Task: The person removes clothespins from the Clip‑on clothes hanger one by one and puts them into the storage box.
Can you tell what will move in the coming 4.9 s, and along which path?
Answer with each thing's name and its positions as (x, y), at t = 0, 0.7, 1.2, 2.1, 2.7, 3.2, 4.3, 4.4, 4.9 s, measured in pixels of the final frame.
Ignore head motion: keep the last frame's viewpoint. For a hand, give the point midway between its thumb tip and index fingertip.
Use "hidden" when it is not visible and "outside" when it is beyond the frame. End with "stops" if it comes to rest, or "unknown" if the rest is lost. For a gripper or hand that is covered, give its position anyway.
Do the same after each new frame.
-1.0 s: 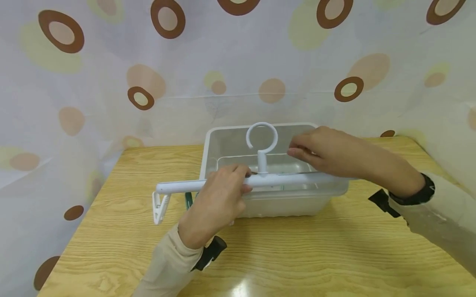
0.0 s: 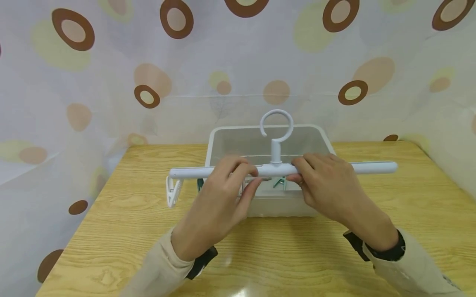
white clip-on clothes hanger: (277, 169) (282, 164) (282, 166) (289, 162) (291, 159) (302, 160) (328, 162) stops
gray clothespin: (245, 185) (242, 190) (239, 185) (236, 188) (248, 190) (217, 161) (215, 135) (218, 134) (243, 124)
large teal clothespin: (200, 185) (206, 184) (206, 177) (209, 176) (214, 177) (226, 181) (244, 185) (245, 185) (246, 188)
white clothespin: (173, 191) (174, 184) (176, 182) (177, 172) (182, 173) hidden (210, 182) (210, 182) (210, 186)
left hand: (263, 178) (250, 186) (252, 183) (244, 186) (253, 190) (227, 163) (227, 141) (230, 141) (252, 132)
right hand: (296, 171) (302, 166) (302, 170) (308, 170) (309, 164) (320, 165) (342, 165) (342, 165) (346, 165)

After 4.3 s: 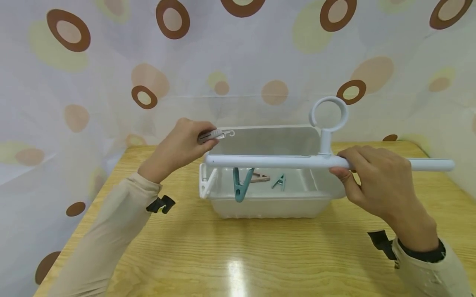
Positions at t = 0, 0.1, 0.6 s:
gray clothespin: (212, 135) (215, 134) (240, 124)
left hand: (224, 142) (226, 141) (248, 132)

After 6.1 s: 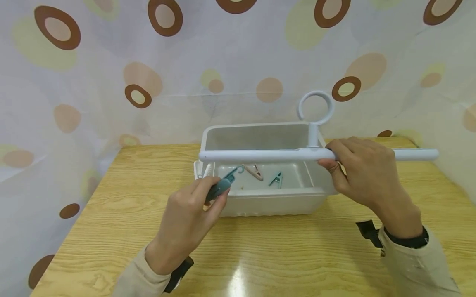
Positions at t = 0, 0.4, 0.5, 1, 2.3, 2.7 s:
large teal clothespin: (222, 186) (203, 172) (196, 162) (193, 129) (240, 114) (248, 122)
white clothespin: (201, 171) (203, 178) (204, 181) (208, 178) (208, 182) (210, 182)
left hand: (229, 188) (217, 174) (209, 165) (207, 135) (249, 122) (256, 128)

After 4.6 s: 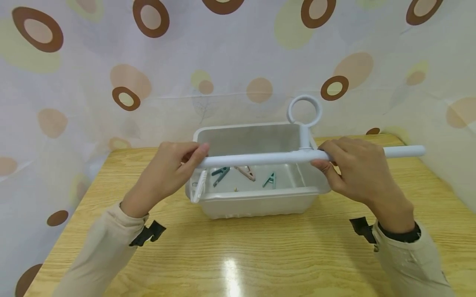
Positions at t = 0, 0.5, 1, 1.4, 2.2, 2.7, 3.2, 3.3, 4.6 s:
white clip-on clothes hanger: (305, 156) (301, 157) (302, 157) (302, 157) (297, 159) (302, 156) (306, 154) (307, 154) (323, 162)
white clothespin: (198, 186) (195, 190) (195, 192) (192, 182) (193, 176) (192, 182) (184, 187) (184, 183) (212, 124)
left hand: (214, 157) (203, 167) (204, 186) (207, 183) (201, 174) (203, 178) (193, 186) (193, 183) (221, 130)
right hand: (321, 161) (318, 161) (317, 162) (319, 161) (316, 164) (318, 161) (320, 158) (321, 159) (336, 165)

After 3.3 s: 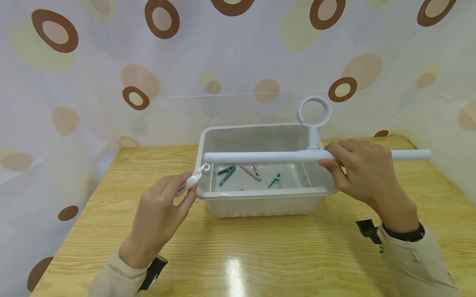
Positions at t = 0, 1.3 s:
white clip-on clothes hanger: (314, 155) (330, 164)
white clothespin: (191, 181) (220, 123)
left hand: (200, 181) (228, 130)
right hand: (327, 160) (343, 167)

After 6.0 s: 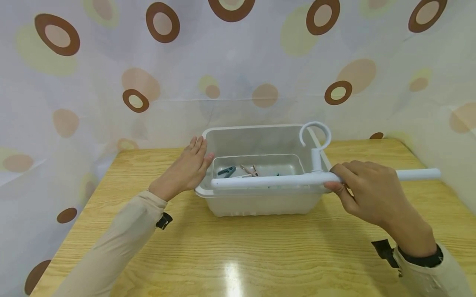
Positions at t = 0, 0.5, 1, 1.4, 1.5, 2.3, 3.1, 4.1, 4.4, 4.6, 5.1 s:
white clip-on clothes hanger: (318, 177) (317, 186) (318, 191) (322, 203) (322, 206) (318, 221) (319, 233) (315, 239) (314, 240) (314, 242) (307, 254)
right hand: (334, 182) (336, 189) (336, 196) (340, 206) (341, 210) (336, 223) (337, 234) (334, 241) (333, 242) (332, 244) (324, 252)

